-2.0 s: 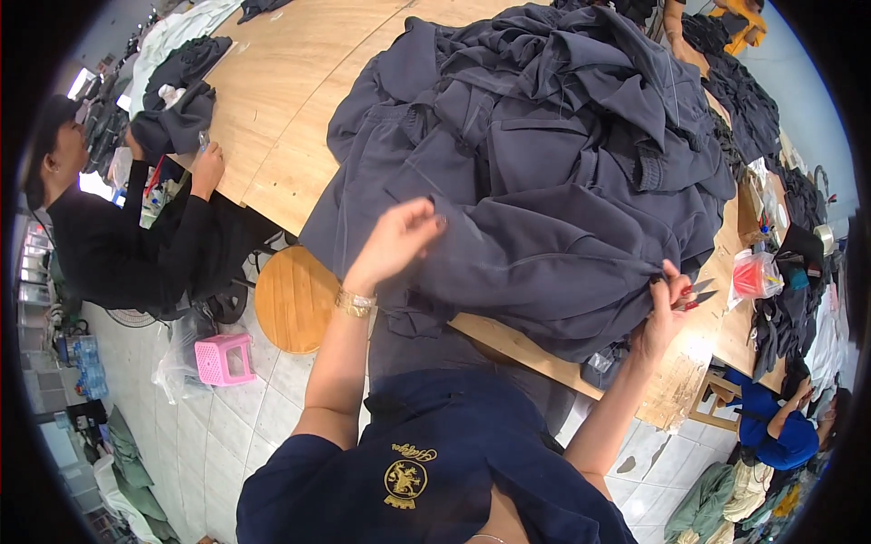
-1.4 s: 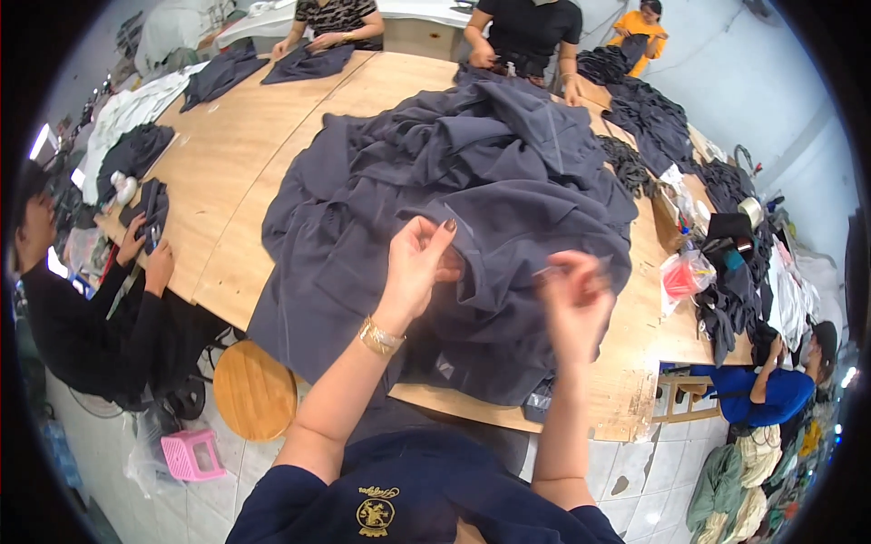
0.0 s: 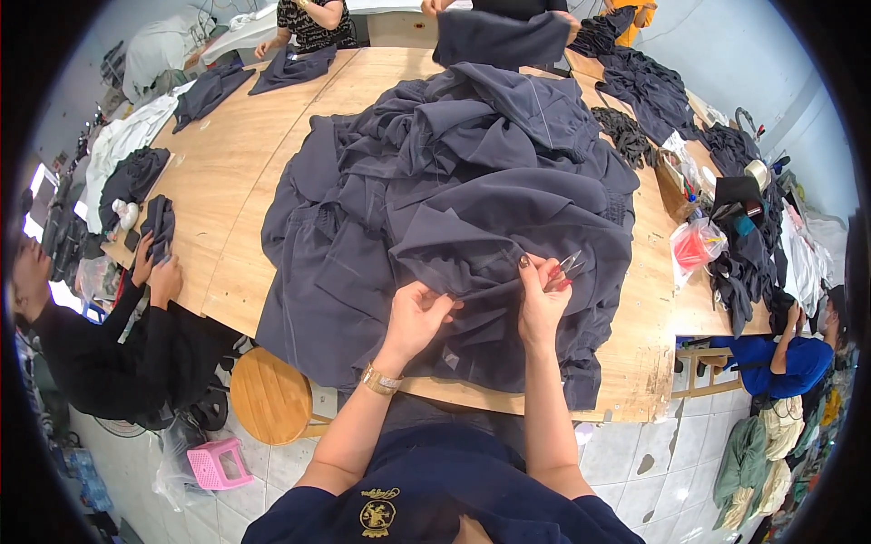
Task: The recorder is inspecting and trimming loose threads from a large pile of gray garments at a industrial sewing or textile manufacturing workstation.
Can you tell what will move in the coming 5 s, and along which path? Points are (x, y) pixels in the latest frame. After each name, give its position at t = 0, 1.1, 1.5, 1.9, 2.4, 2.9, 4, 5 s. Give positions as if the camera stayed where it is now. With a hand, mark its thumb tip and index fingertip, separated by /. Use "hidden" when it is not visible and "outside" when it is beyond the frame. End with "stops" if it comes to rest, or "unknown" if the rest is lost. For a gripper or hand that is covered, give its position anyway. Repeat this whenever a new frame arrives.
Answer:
red-handled thread snips: (563, 269) (569, 274) (508, 274) (500, 273) (507, 271) (504, 274) (635, 262) (626, 315)
gray garment: (497, 252) (525, 245) (529, 239) (529, 237) (528, 237) (531, 235) (524, 257) (220, 128)
left hand: (450, 291)/(454, 289) (445, 257)/(458, 249) (449, 252)/(459, 244) (451, 254)/(462, 247) (458, 257)/(467, 249) (463, 256)/(471, 246) (472, 279)/(441, 234) (223, 94)/(193, 61)
right hand: (523, 260)/(538, 284) (542, 272)/(553, 274) (492, 282)/(512, 293) (490, 283)/(510, 299) (494, 280)/(514, 297) (489, 282)/(510, 297) (609, 253)/(620, 266) (598, 306)/(605, 316)

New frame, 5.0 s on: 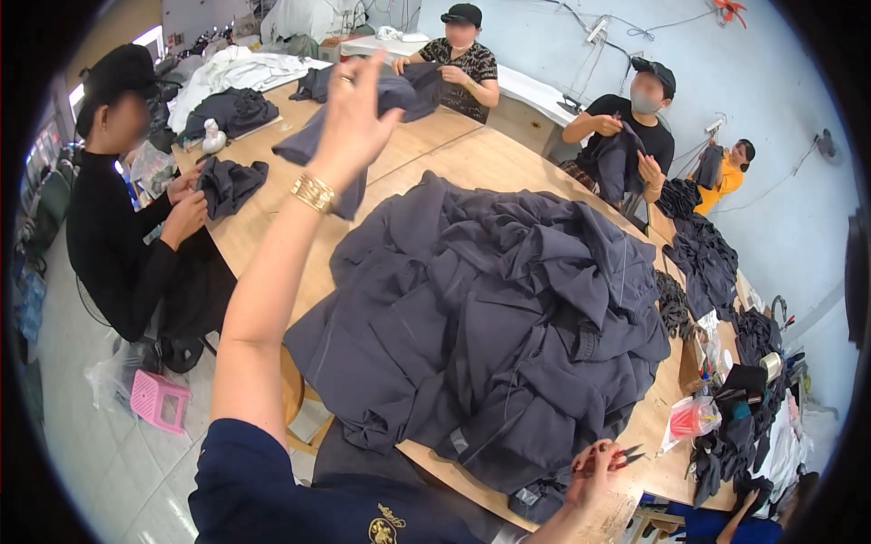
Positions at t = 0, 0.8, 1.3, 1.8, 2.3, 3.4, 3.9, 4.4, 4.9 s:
red-handled thread snips: (621, 458) (609, 339) (616, 327) (556, 419) hidden (637, 402) (601, 409) (558, 415) (550, 378)
gray garment: (347, 129) (380, 134) stops
gray garment: hidden (561, 371) (561, 371) (561, 371) (556, 406) (534, 393) (519, 395) (523, 395) (465, 395)
left hand: (395, 116)/(389, 67) (459, 334)/(452, 301) (456, 332)/(453, 300) (456, 369)/(450, 356) (473, 407)/(465, 386) (462, 373)/(469, 337) (468, 409)/(451, 371) (471, 394)/(476, 410) (465, 409)/(464, 398)
right hand: (601, 445)/(602, 454) (597, 330)/(604, 341) (612, 321)/(613, 327) (547, 403)/(553, 417) (588, 423)/(589, 431) (628, 391)/(633, 386) (547, 403)/(554, 419) (527, 405)/(543, 425) (497, 373)/(517, 395)

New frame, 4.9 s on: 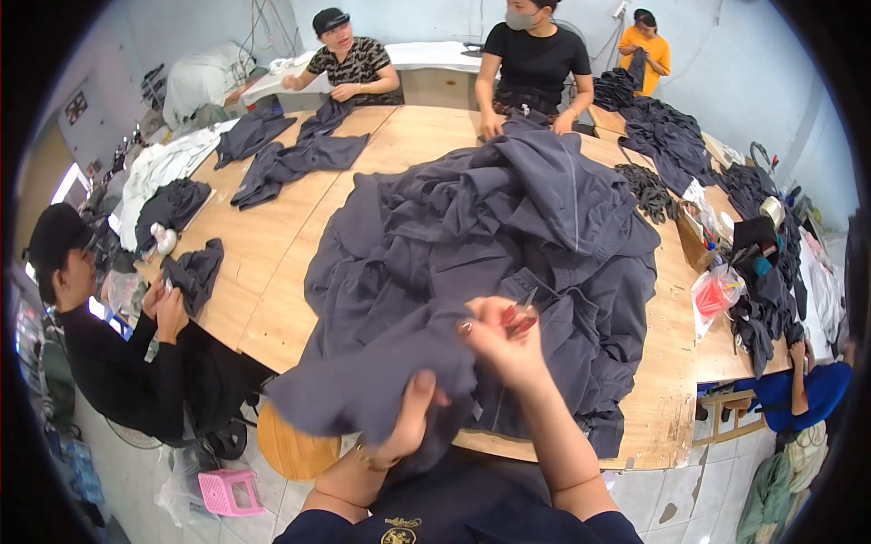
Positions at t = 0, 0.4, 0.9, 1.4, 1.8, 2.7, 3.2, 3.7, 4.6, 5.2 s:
red-handled thread snips: (519, 314) (550, 338) (522, 368) (508, 375) (518, 354) (501, 365) (495, 368) (496, 369) (494, 373) (538, 363)
gray garment: (422, 367) (466, 347) (489, 345) (493, 341) (482, 340) (479, 337) (479, 340) (480, 340) (481, 340) (486, 346)
left hand: (435, 379)/(437, 368) (440, 340)/(452, 344) (453, 360)/(477, 363) (451, 352)/(473, 368) (444, 335)/(466, 347) (465, 360)/(466, 348) (471, 366)/(468, 356) (473, 370)/(474, 365) (471, 372)/(473, 367) (474, 373)/(480, 364)
right hand: (462, 331)/(494, 344) (511, 336)/(529, 352) (491, 364)/(513, 379) (474, 391)/(493, 379) (502, 355)/(512, 355) (492, 374)/(511, 372) (491, 378)/(509, 372) (493, 378)/(511, 373) (490, 383)/(509, 379) (508, 370)/(510, 372)

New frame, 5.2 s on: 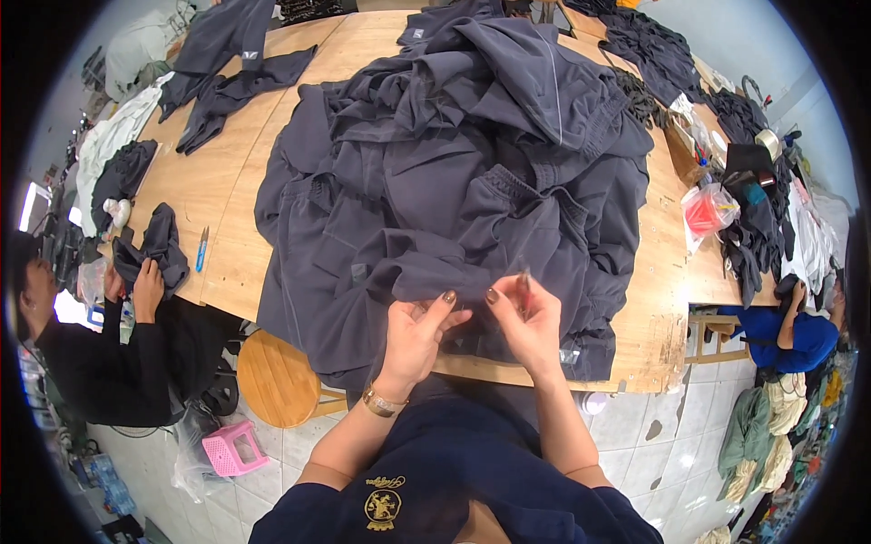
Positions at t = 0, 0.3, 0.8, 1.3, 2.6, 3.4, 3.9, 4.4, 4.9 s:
red-handled thread snips: (524, 284) (509, 289) (514, 287) (525, 283) (518, 276) (520, 272) (496, 289) stops
left hand: (450, 298)/(457, 286) (461, 306)/(466, 292) (465, 308)/(468, 293) (469, 306)/(470, 292) (465, 306)/(469, 289) (466, 305)/(470, 289) (450, 294)/(459, 281) stops
right hand: (490, 292)/(492, 295) (484, 299)/(480, 300) (484, 300)/(482, 302) (491, 298)/(489, 302) (492, 293)/(485, 298) (494, 291)/(490, 295) (483, 300)/(501, 281) stops

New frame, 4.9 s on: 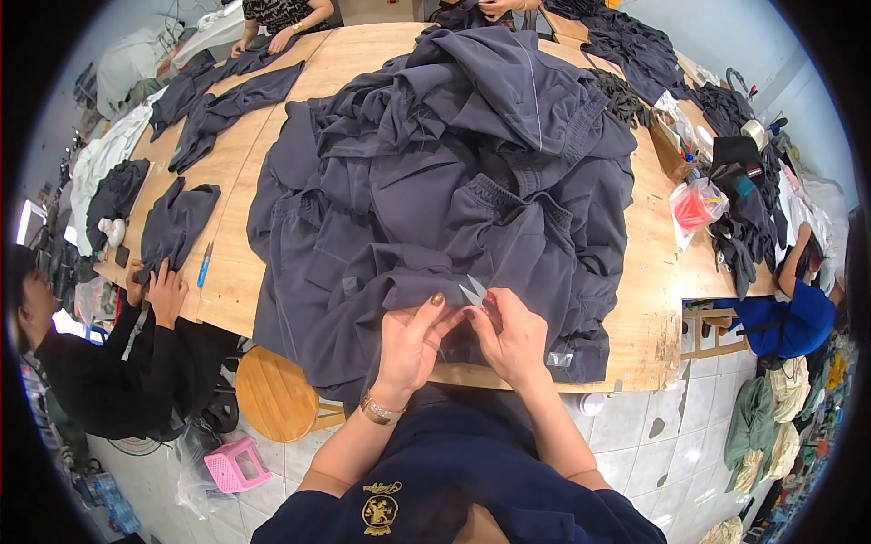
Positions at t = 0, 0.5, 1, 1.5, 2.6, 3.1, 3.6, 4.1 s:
red-handled thread snips: (480, 296) (477, 299) (470, 308) (470, 308) (517, 275) (505, 282) (513, 241) (515, 235)
gray garment: (456, 277) (456, 277) (455, 277) (454, 277) (460, 296) (451, 291) stops
left hand: (436, 299)/(449, 286) (441, 302)/(449, 290) (431, 301)/(449, 296) (434, 301)/(450, 295) (435, 293)/(433, 260) (406, 261)/(417, 265) (417, 268)/(430, 255) (448, 271)/(446, 264)
right hand: (469, 309)/(488, 298) (466, 310)/(486, 305) (461, 319)/(478, 310) (463, 318)/(480, 307) (486, 304)/(505, 293) (467, 294)/(488, 278) (466, 262)/(498, 256) (467, 257)/(497, 249)

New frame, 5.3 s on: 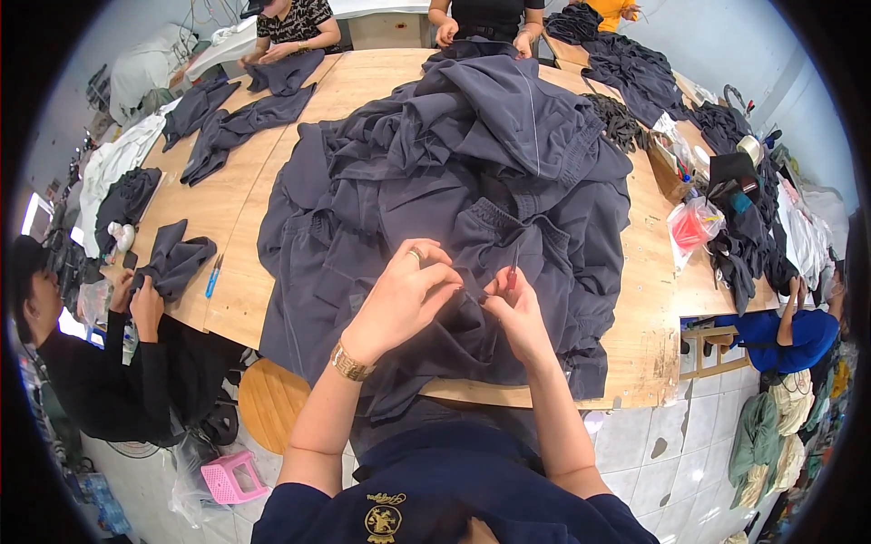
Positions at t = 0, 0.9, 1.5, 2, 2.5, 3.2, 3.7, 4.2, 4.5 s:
red-handled thread snips: (512, 275) (488, 298) (481, 293) (479, 288) (480, 290) (478, 292) (519, 277) (519, 281) (507, 275)
left hand: (450, 290)/(453, 280) (459, 272)/(455, 267) (458, 271)/(452, 267) (458, 272)/(454, 263) (461, 271)/(456, 264) (459, 268)/(452, 262) (419, 222)/(402, 209) (450, 272)/(446, 282) (437, 263)/(442, 272)
right hand: (482, 298)/(499, 288) (482, 306)/(501, 316) (471, 302)/(496, 311) (470, 296)/(495, 303) (471, 298)/(497, 307) (471, 298)/(496, 306) (494, 288)/(509, 287) (488, 296)/(507, 291) (471, 299)/(495, 297)

